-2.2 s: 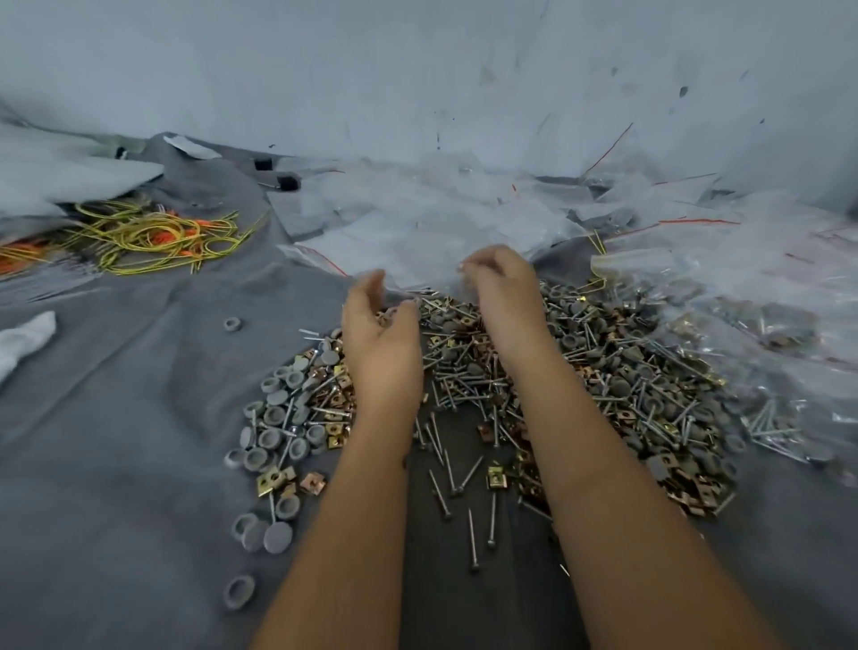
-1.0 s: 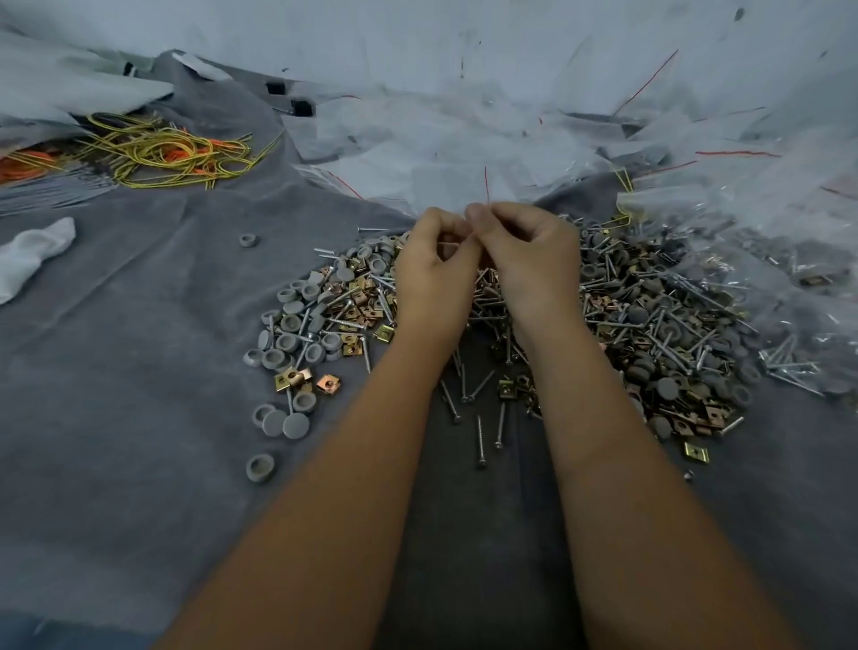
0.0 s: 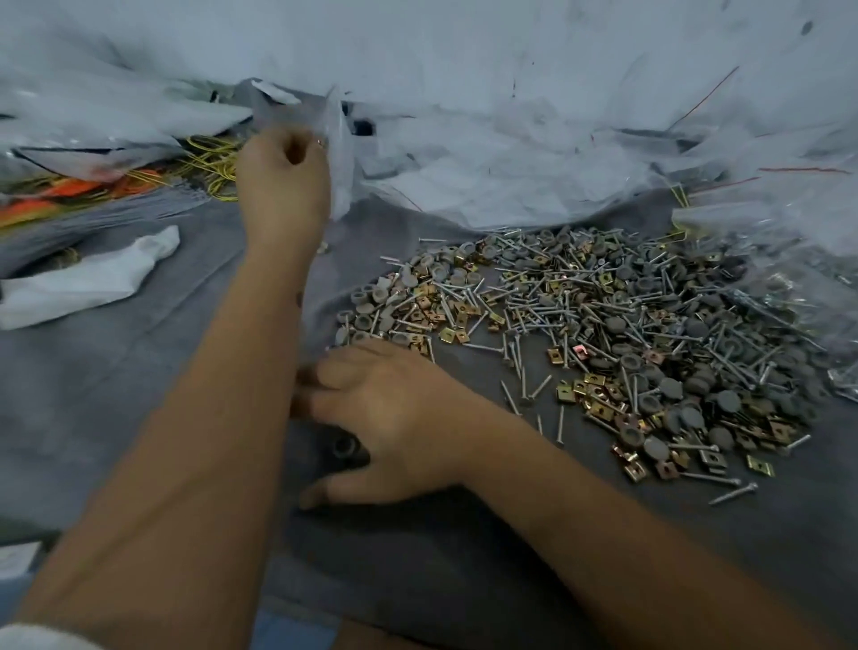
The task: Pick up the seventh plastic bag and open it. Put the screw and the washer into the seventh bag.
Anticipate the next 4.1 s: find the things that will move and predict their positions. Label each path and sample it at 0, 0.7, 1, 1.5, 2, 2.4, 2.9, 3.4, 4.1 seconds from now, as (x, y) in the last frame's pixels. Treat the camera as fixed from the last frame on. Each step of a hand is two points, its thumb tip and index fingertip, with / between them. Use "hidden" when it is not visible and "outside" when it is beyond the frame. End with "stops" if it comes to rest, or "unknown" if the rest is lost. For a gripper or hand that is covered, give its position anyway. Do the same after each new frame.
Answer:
small clear zip bag with red seal line: (322, 147) (412, 194) (441, 213) (470, 236) (514, 242) (519, 238) (483, 239) (496, 231) (503, 235)
brass square clip washer: hidden hidden hidden (505, 284) (532, 259) (537, 258) (533, 257) (538, 259) hidden
left hand: (313, 145)/(326, 168) (413, 205)/(423, 206) (424, 223)/(433, 214) (469, 251)/(472, 236) (505, 265)/(517, 254) (507, 269)/(521, 255) (514, 278)/(530, 256) (535, 267)/(536, 260) (529, 285)/(531, 281)
right hand: (309, 478)/(295, 406) (509, 264)/(507, 243) (525, 283)/(507, 277) (512, 276)/(504, 276) (535, 266)/(541, 257) (544, 266)/(547, 255) (540, 262)/(538, 251) (548, 265)/(545, 259) (545, 271)/(542, 277)

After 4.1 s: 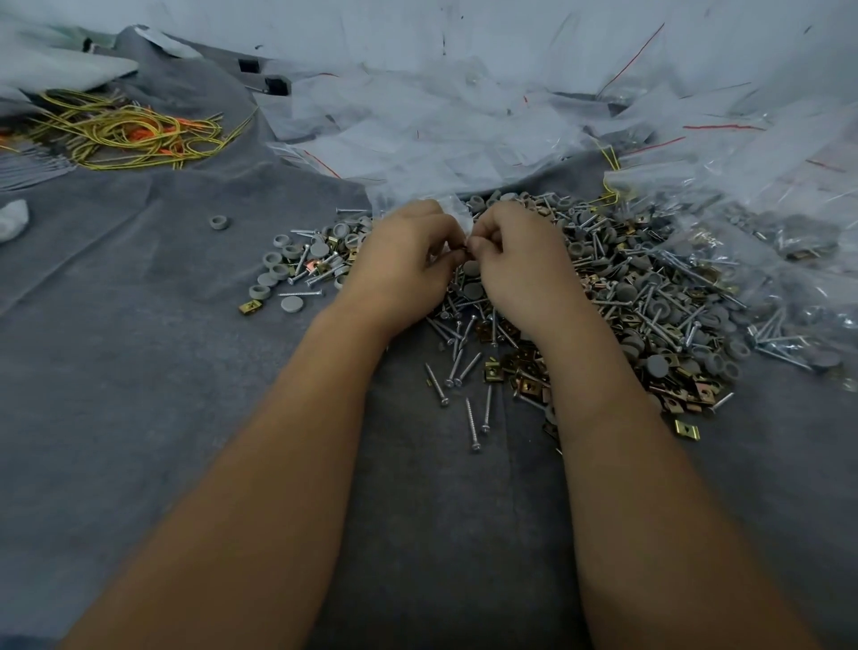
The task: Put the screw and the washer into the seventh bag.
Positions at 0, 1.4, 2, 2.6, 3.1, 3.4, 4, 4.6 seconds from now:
small clear zip bag with red seal line: (422, 198) (432, 218) (432, 212) (328, 204) (323, 210) (369, 199) (381, 198) (421, 216)
brass square clip washer: hidden hidden hidden hidden (445, 237) (454, 227) (455, 210) hidden
left hand: (456, 254)/(458, 250) (420, 235)/(421, 206) (401, 194)/(407, 202) (388, 207)/(391, 216) (384, 215)/(400, 195) (428, 231)/(448, 223) (444, 244)/(453, 248) (426, 224)/(416, 173)
right hand: (471, 239)/(469, 244) (469, 215)/(464, 204) (470, 193)/(463, 172) (437, 262)/(427, 241) (448, 245)/(442, 233) (467, 228)/(459, 218) (464, 213)/(456, 202) (476, 215)/(469, 208)

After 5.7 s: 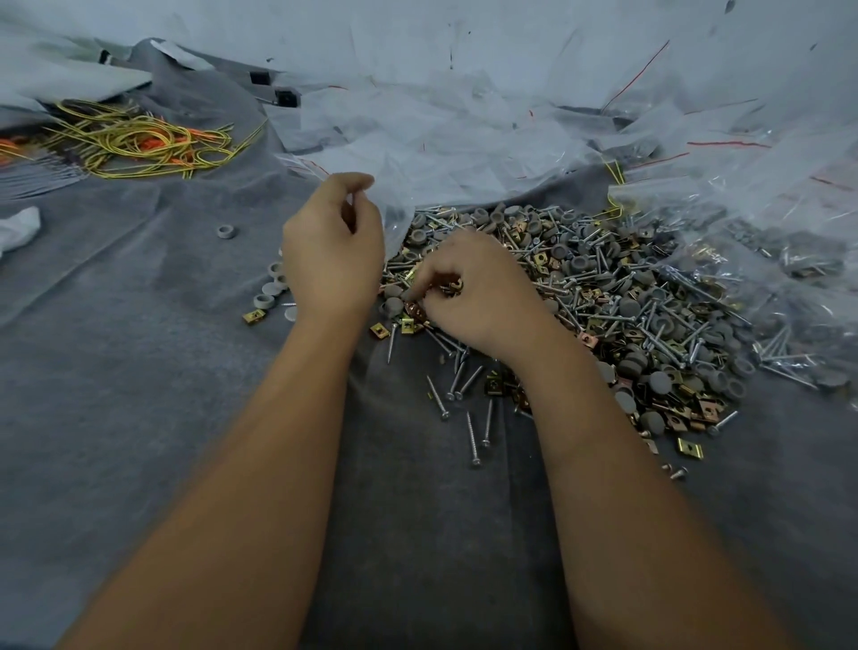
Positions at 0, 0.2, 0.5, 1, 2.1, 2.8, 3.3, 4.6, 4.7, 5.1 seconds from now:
small clear zip bag with red seal line: (389, 217) (393, 220) (400, 222) (408, 222) (397, 222) (419, 237) (389, 221) (418, 235) (421, 243) (395, 219)
left hand: (354, 192)/(366, 175) (358, 202)/(373, 184) (366, 209)/(383, 189) (377, 211)/(395, 198) (362, 212)/(381, 193) (411, 223)/(431, 210) (354, 214)/(375, 195) (404, 227)/(428, 212) (410, 232)/(436, 221) (366, 215)/(389, 200)
right hand: (428, 293)/(401, 293) (415, 316)/(400, 292) (416, 311)/(406, 298) (405, 296)/(411, 296) (386, 311)/(390, 311) (444, 235)/(448, 230) (446, 268)/(417, 267) (435, 245)/(438, 242) (437, 233)/(436, 222) (446, 258)/(421, 253)

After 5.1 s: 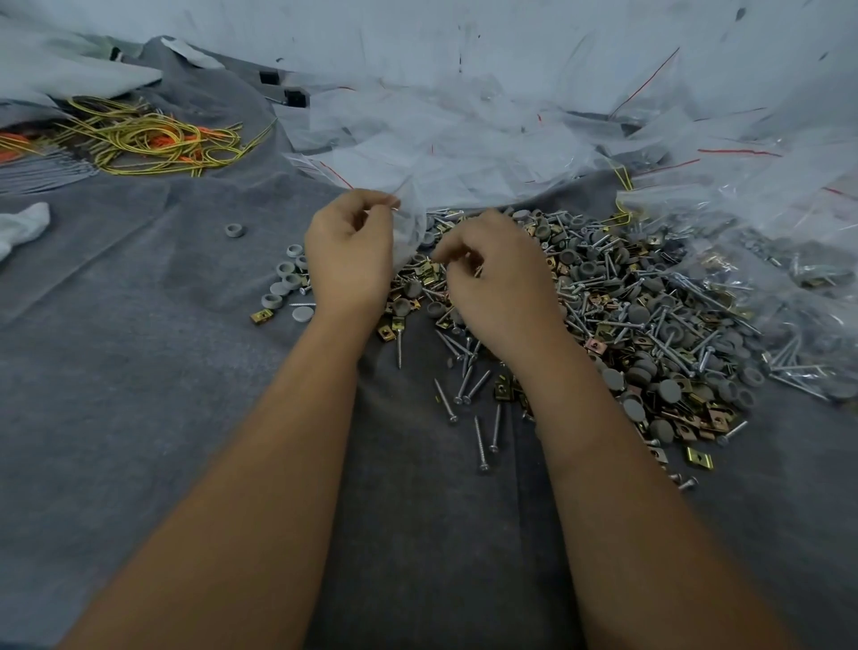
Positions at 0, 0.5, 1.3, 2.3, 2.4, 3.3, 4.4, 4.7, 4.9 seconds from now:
small clear zip bag with red seal line: (405, 221) (396, 213) (395, 216) (426, 249) (422, 247) (399, 218) (402, 221) stops
brass square clip washer: hidden (414, 306) (411, 316) (435, 230) hidden hidden hidden hidden hidden
left hand: (376, 217)/(400, 202) (364, 211)/(387, 194) (364, 211)/(386, 195) (415, 235)/(442, 227) (410, 228)/(435, 221) (371, 214)/(393, 202) (378, 217)/(401, 203) stops
right hand: (456, 261)/(430, 256) (416, 311)/(410, 293) (413, 314)/(410, 305) (440, 232)/(432, 210) (438, 234)/(432, 209) (389, 329)/(392, 318) (430, 296)/(425, 295) (421, 300)/(423, 295) (416, 305)/(417, 307)

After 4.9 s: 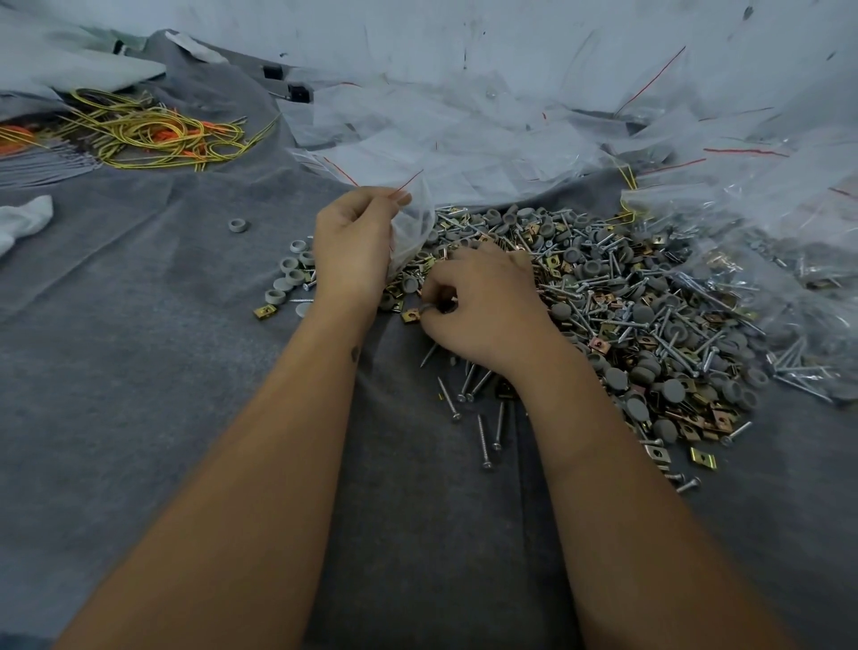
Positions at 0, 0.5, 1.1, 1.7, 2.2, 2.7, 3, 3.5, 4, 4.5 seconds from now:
small clear zip bag with red seal line: (410, 218) (437, 230) (427, 223) (428, 224) (431, 228) (435, 232) (436, 237) (428, 227) (429, 227) (437, 247)
grey round plastic cap: hidden hidden hidden hidden (467, 284) (478, 239) (455, 249) hidden hidden hidden
grey round plastic cap: hidden hidden hidden hidden hidden hidden hidden hidden (474, 270) (445, 240)
left hand: (385, 214)/(406, 201) (423, 219)/(443, 213) (401, 205)/(424, 202) (403, 204)/(424, 207) (409, 206)/(426, 213) (416, 209)/(437, 213) (421, 215)/(442, 218) (403, 208)/(424, 209) (406, 208)/(427, 212) (425, 217)/(445, 221)
right hand: (420, 302)/(420, 304) (462, 229)/(456, 224) (487, 217)/(487, 174) (484, 288)/(473, 293) (465, 280)/(456, 278) (485, 229)/(471, 227) (450, 244)/(444, 227) (517, 260)/(498, 214) (476, 263)/(468, 262) (446, 243)/(443, 231)

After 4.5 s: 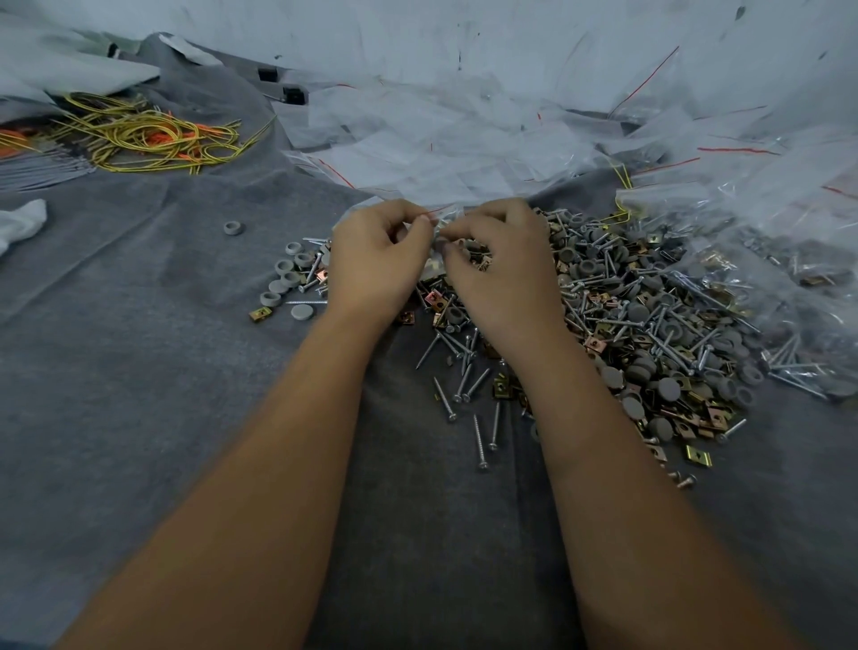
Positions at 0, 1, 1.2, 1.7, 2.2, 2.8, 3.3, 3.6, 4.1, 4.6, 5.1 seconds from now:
small clear zip bag with red seal line: (432, 248) (426, 230) (426, 230) (428, 233) (433, 244) (415, 219) (418, 223) (419, 225) (430, 250) (421, 223) (421, 224)
grey round plastic cap: hidden hidden (470, 265) (480, 243) (451, 230) hidden hidden hidden hidden hidden hidden
grey round plastic cap: hidden hidden hidden hidden hidden hidden hidden (460, 267) (439, 236) hidden hidden
left hand: (419, 218)/(439, 222) (403, 210)/(421, 220) (404, 209)/(421, 221) (410, 214)/(431, 219) (419, 217)/(438, 222) (388, 202)/(409, 203) (391, 205)/(411, 205) (394, 207)/(413, 210) (421, 212)/(442, 217) (393, 207)/(414, 207) (394, 208)/(414, 208)
right hand: (441, 244)/(438, 232) (475, 280)/(454, 267) (474, 265)/(460, 248) (484, 246)/(476, 225) (450, 235)/(449, 216) (490, 258)/(456, 222) (452, 279)/(442, 264) (465, 273)/(455, 261) (444, 244)/(441, 224) (501, 262)/(466, 219) (455, 261)/(446, 245)

